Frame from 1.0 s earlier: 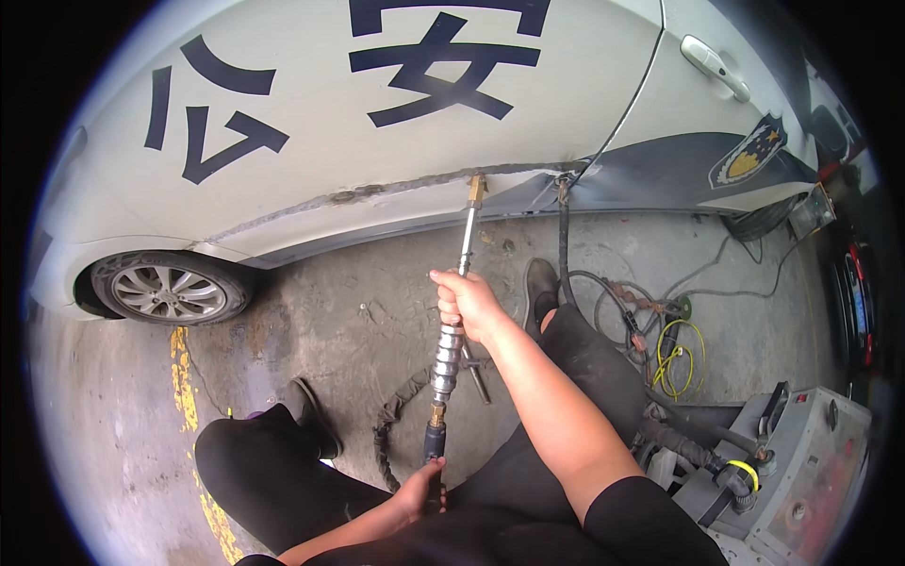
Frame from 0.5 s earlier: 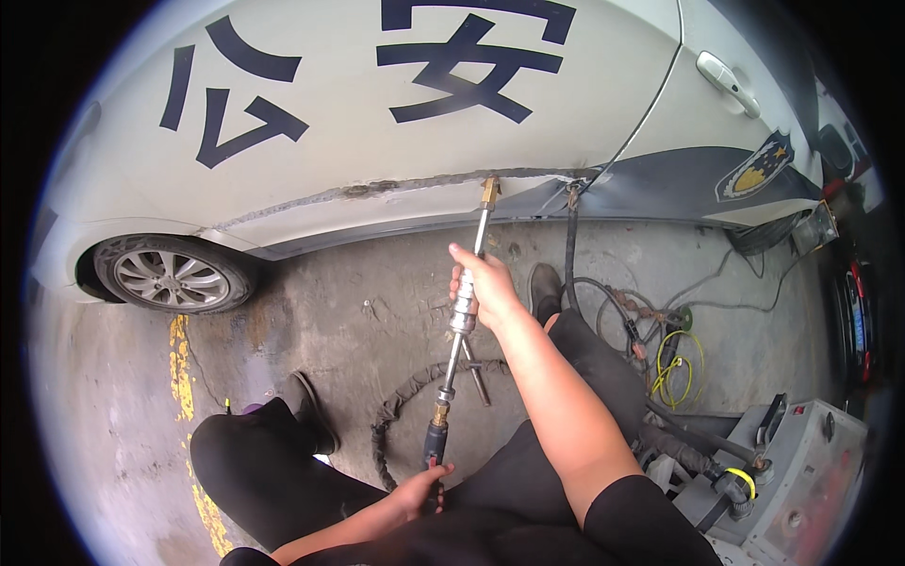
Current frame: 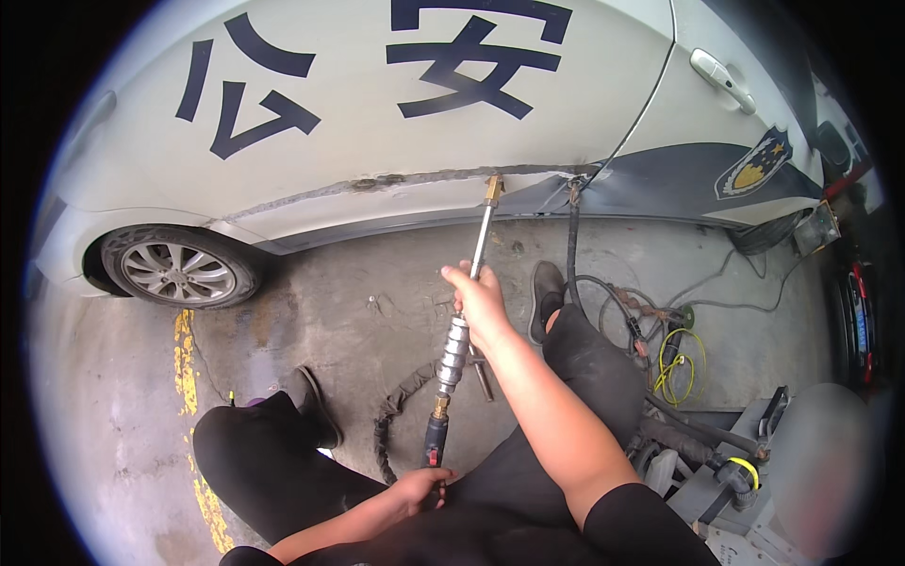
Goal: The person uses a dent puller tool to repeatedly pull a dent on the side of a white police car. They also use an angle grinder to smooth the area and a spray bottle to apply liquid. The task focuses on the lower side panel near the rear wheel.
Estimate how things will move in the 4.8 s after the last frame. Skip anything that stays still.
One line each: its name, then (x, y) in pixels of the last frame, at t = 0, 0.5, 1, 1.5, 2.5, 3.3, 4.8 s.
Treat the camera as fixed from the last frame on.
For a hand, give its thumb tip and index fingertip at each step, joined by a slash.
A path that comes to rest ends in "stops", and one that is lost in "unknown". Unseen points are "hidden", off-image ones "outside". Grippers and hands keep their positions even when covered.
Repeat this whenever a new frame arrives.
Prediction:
slide hammer dent puller: (458, 335) (465, 333) (472, 327) (469, 327) (466, 335) (477, 332) (476, 333)
left hand: (453, 474)/(454, 479) (457, 467)/(446, 481) (450, 452)/(447, 464) (448, 452)/(447, 465) (461, 471)/(451, 482) (463, 461)/(452, 475) (471, 466)/(459, 477)
right hand: (450, 273)/(458, 280) (462, 268)/(483, 283) (464, 263)/(482, 276) (462, 262)/(481, 277) (450, 286)/(465, 296) (473, 265)/(492, 279) (464, 276)/(482, 274)

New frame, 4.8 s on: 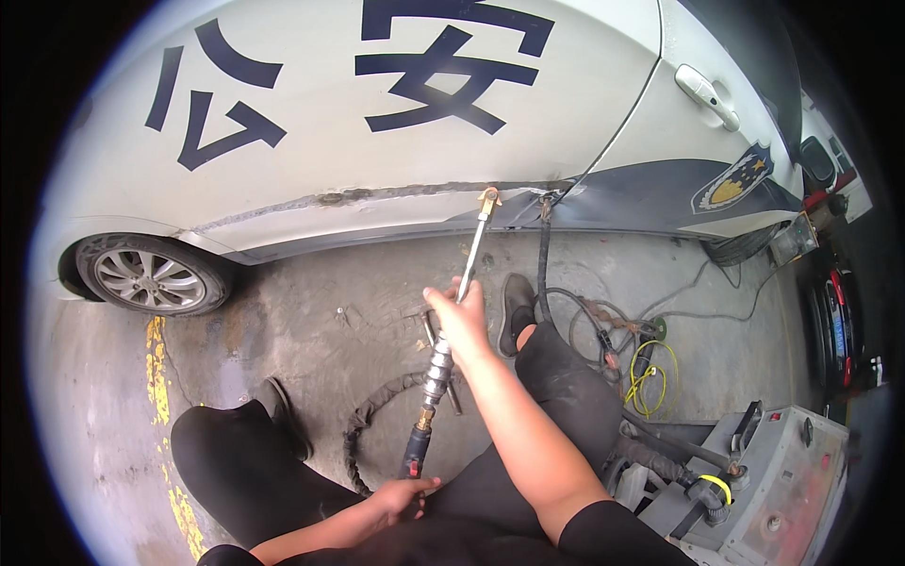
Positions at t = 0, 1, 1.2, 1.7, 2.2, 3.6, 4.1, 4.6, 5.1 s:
slide hammer dent puller: (443, 350) (448, 348) (454, 346) (453, 340) (457, 342) (457, 346) (457, 348) (479, 350) (476, 347)
left hand: (440, 481)/(428, 492) (442, 483)/(425, 498) (440, 475)/(424, 493) (434, 462)/(427, 477) (435, 464)/(432, 482) (445, 491)/(435, 501) (447, 495)/(436, 503) (458, 480)/(447, 492) (454, 467)/(445, 486)
right hand: (431, 292)/(450, 290) (441, 286)/(461, 300) (448, 281)/(464, 296) (448, 273)/(461, 291) (450, 272)/(464, 294) (463, 266)/(479, 286) (446, 273)/(468, 289) (472, 266)/(487, 281) (470, 262)/(483, 277)

